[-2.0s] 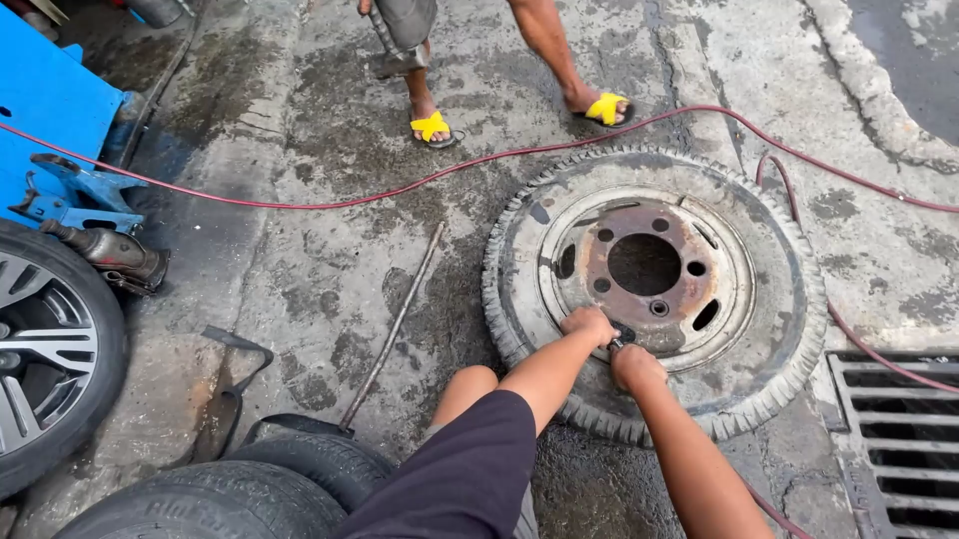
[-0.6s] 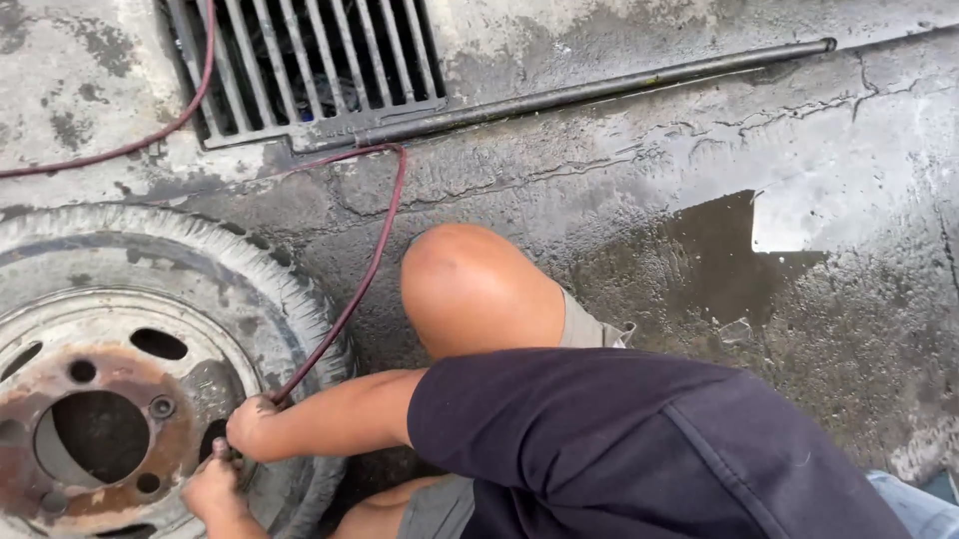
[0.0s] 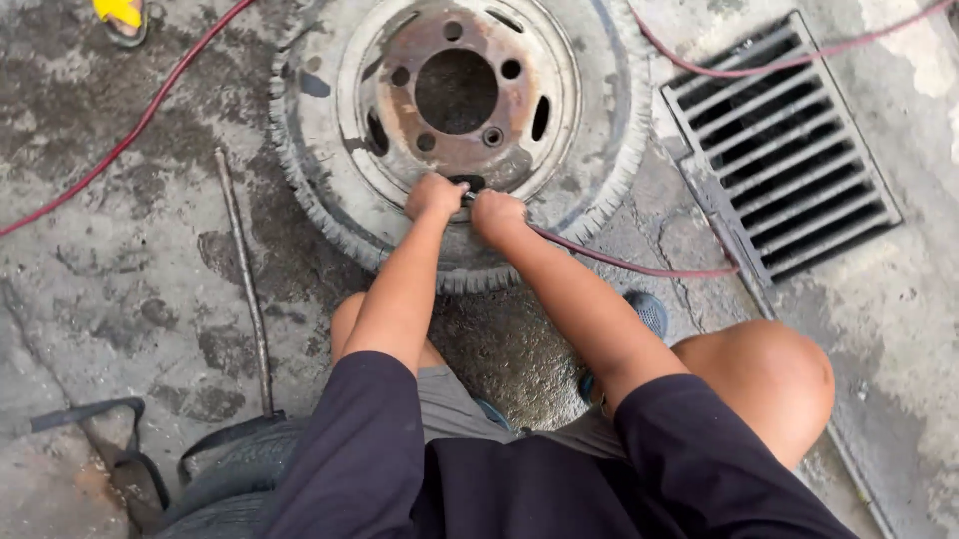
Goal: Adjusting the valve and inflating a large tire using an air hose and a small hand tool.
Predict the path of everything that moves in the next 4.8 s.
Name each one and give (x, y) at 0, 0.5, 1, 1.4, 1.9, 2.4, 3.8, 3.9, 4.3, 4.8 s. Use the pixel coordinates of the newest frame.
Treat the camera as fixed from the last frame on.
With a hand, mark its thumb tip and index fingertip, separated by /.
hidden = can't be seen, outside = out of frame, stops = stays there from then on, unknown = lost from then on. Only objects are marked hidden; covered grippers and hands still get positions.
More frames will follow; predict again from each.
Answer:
red air hose with metal chuck: (469, 198) (487, 197) (495, 200) (497, 195) (497, 199) (498, 199) stops
left hand: (465, 183)/(443, 191) (474, 182)/(452, 186) (487, 191)/(467, 198) (484, 180)/(471, 194) (487, 182)/(468, 190) (494, 184)/(465, 187) (490, 173)/(473, 188) (491, 173)/(472, 188) (496, 178)/(465, 181) (495, 177)/(463, 180)
right hand: (485, 205)/(488, 213) (495, 201)/(506, 209) (503, 206)/(515, 211) (498, 201)/(520, 205) (503, 202)/(520, 207) (511, 201)/(516, 211) (514, 196)/(524, 203) stops

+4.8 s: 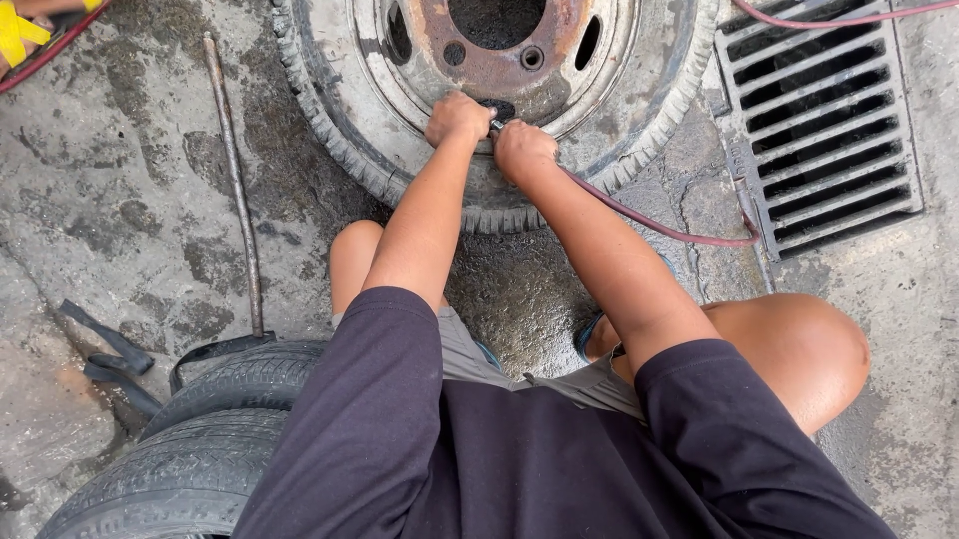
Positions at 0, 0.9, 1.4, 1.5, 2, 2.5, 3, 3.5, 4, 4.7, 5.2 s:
left hand: (494, 108)/(459, 107) (495, 109)/(458, 107) (495, 110)/(460, 110) (495, 109)/(460, 110) (494, 109)/(459, 108) (495, 110)/(461, 111) (495, 110)/(463, 112) (495, 109)/(461, 111) (494, 110)/(462, 111) (495, 111)/(458, 111) (492, 105)/(473, 131)

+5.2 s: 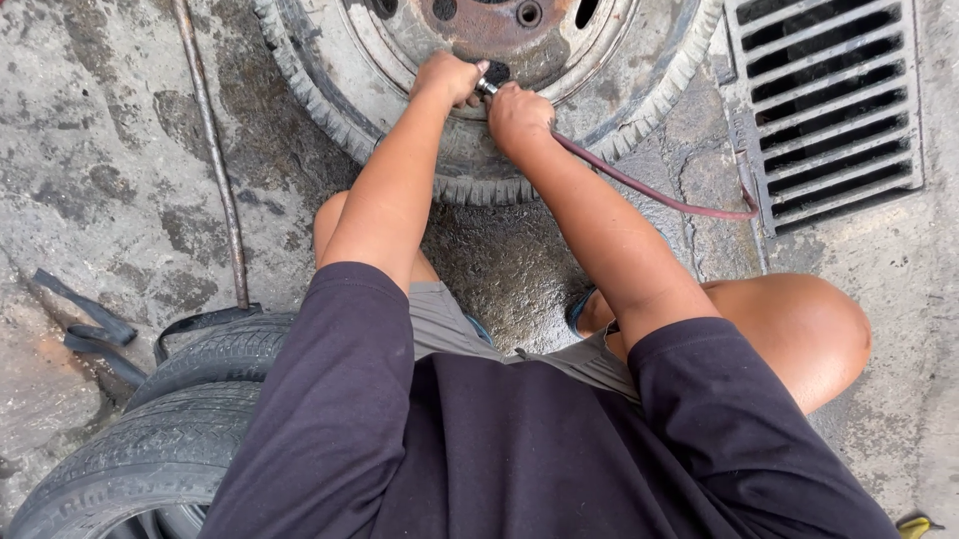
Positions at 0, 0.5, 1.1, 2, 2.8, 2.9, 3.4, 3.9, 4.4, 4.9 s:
left hand: (488, 62)/(467, 91) (490, 64)/(449, 63) stops

